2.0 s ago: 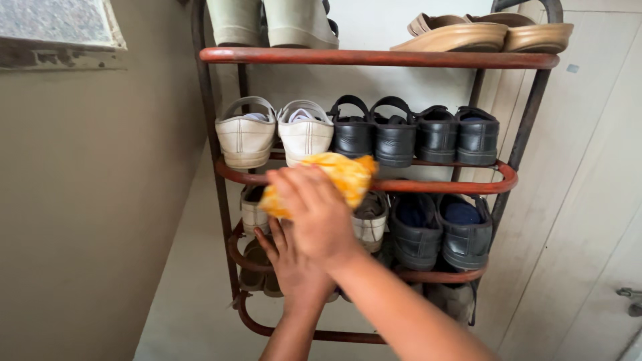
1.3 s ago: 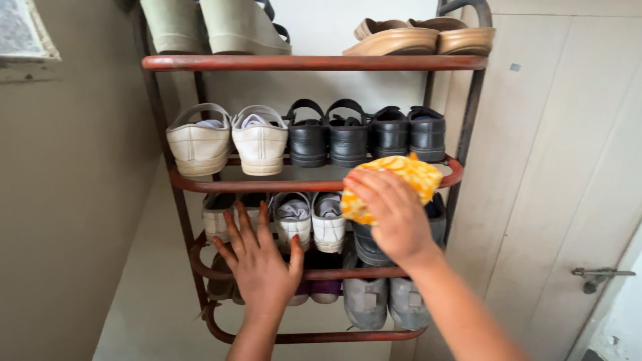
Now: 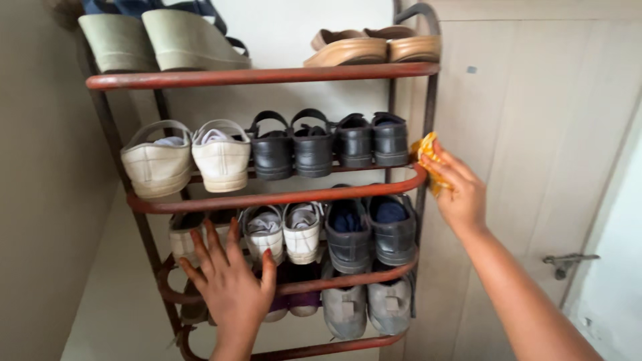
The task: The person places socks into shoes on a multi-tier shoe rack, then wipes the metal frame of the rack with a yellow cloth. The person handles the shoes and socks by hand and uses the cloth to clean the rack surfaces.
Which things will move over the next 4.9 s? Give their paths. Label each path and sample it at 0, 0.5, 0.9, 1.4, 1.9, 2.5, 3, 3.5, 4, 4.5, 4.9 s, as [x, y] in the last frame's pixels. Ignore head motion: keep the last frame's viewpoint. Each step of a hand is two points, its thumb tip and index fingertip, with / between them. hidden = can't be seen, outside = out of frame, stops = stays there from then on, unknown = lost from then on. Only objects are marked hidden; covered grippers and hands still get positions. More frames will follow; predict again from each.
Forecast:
yellow patterned cloth: [429, 160] [473, 14] [433, 26] [421, 24] [435, 92] [426, 174] [444, 209] [429, 224] [430, 245] [426, 285] [450, 285]
left hand: [264, 253]/[229, 224] [265, 255]/[232, 224] [267, 254]/[236, 221] [270, 253]/[240, 224] stops
right hand: [450, 179]/[428, 155] [484, 22]/outside outside/[414, 2] [431, 5]/[422, 13] [448, 70]/[440, 52] [432, 182]/[432, 159] [448, 208]/[458, 185] [430, 237]/[433, 215] [437, 261]/[440, 237] [432, 301]/[428, 279] [454, 304]/[462, 282]

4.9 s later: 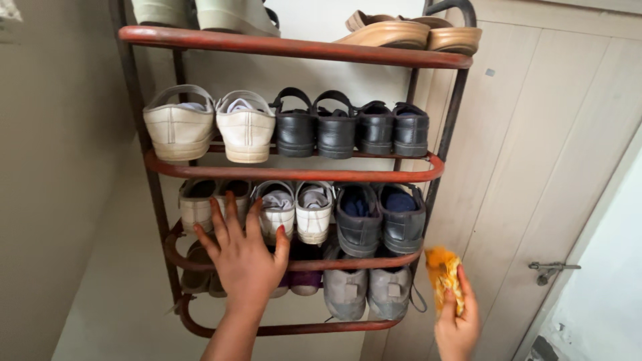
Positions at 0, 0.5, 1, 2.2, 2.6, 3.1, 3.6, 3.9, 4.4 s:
yellow patterned cloth: [444, 276] [411, 266] [328, 265] [193, 279] [263, 319] [312, 315] [349, 350] [362, 347] [405, 305]
left hand: [280, 229]/[254, 201] [261, 232]/[244, 198] [233, 238]/[242, 199] [170, 285]/[163, 236] [254, 246]/[208, 215] stops
right hand: [447, 294]/[456, 274] [393, 287]/[397, 261] [310, 288]/[297, 263] [159, 331]/[145, 308] [235, 353]/[217, 333] [317, 358]/[295, 339] outside/[360, 350] [380, 355]/[366, 333] [446, 333]/[420, 308]

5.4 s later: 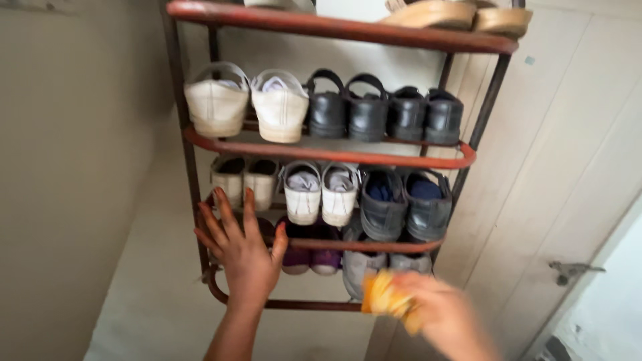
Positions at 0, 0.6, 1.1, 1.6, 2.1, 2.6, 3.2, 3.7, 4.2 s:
yellow patterned cloth: [393, 298] [428, 226] [436, 182] [349, 188] [300, 217] [232, 191] [317, 29] [244, 75] [367, 119]
left hand: [282, 226]/[248, 192] [281, 229]/[249, 192] [279, 226]/[248, 191] [277, 229]/[241, 191] [278, 230]/[232, 196] [260, 240]/[207, 206] [271, 227]/[209, 192] [240, 155]/[164, 130] [271, 131]/[206, 87]
right hand: [435, 299]/[409, 278] [479, 241]/[459, 225] [463, 206]/[441, 189] [382, 205]/[369, 195] [332, 212]/[311, 202] [266, 187]/[243, 178] [352, 83]/[330, 45] [315, 101]/[278, 106] [406, 104]/[377, 99]

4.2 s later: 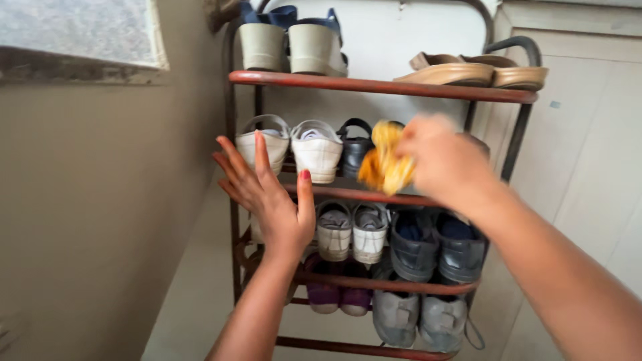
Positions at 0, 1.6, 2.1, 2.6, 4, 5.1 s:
yellow patterned cloth: [387, 160] [560, 10] outside outside [524, 151] [620, 259]
left hand: [304, 169]/[254, 135] [340, 138]/[301, 89] [341, 133]/[274, 99] [337, 136]/[271, 104] [310, 150]/[258, 113] [311, 142]/[278, 108]
right hand: [422, 148]/[395, 143] [532, 8]/outside unknown

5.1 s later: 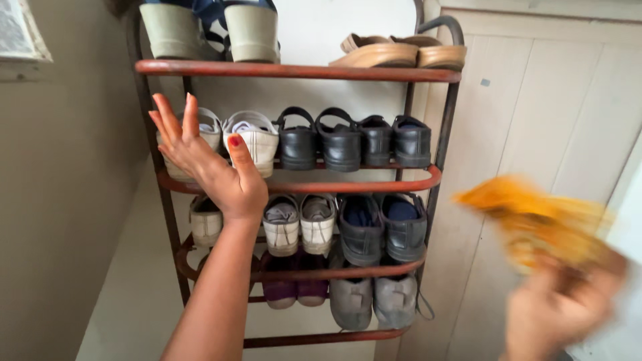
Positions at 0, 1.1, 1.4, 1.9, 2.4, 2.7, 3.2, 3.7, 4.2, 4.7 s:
yellow patterned cloth: [537, 223] [417, 235] [312, 256] [298, 309] [340, 314] [416, 303] [432, 292] [427, 291] [420, 252] [417, 242]
left hand: [231, 137]/[190, 100] [249, 126]/[219, 95] [243, 131]/[221, 97] [190, 300]/[201, 274] [258, 317]/[250, 291] [302, 313]/[282, 283] [317, 301]/[302, 274] [317, 297]/[304, 271] [318, 297]/[306, 272] [319, 302]/[308, 275]
right hand: [533, 257]/[552, 251] [407, 245]/[425, 229] [335, 265]/[328, 244] [317, 326]/[301, 309] [375, 330]/[356, 311] [396, 331]/[386, 310] [440, 322]/[431, 300] [435, 318]/[435, 305] [419, 265]/[406, 252] [465, 259]/[469, 238]

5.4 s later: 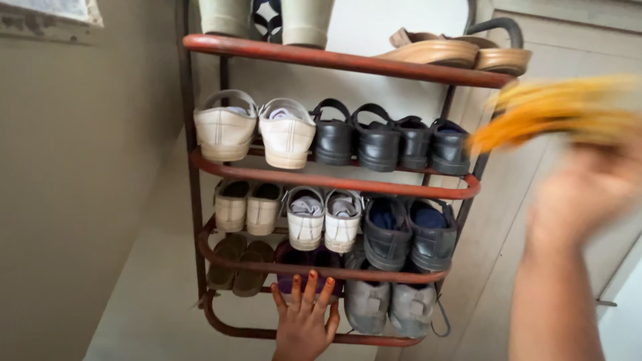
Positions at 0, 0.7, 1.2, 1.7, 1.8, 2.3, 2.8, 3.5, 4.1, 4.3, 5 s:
yellow patterned cloth: [557, 112] [356, 141] [311, 129] [263, 107] [373, 56] [446, 174] [391, 247] [536, 284] [545, 113] [495, 127] [467, 252]
right hand: [592, 125]/[600, 110] [381, 152]/[361, 138] [360, 124]/[331, 109] [310, 97]/[279, 77] [403, 88]/[414, 60] [442, 179]/[418, 161] [479, 261]/[476, 241] [554, 300]/[562, 285] [554, 125]/[564, 89] [522, 139]/[515, 110] [480, 260]/[480, 246]

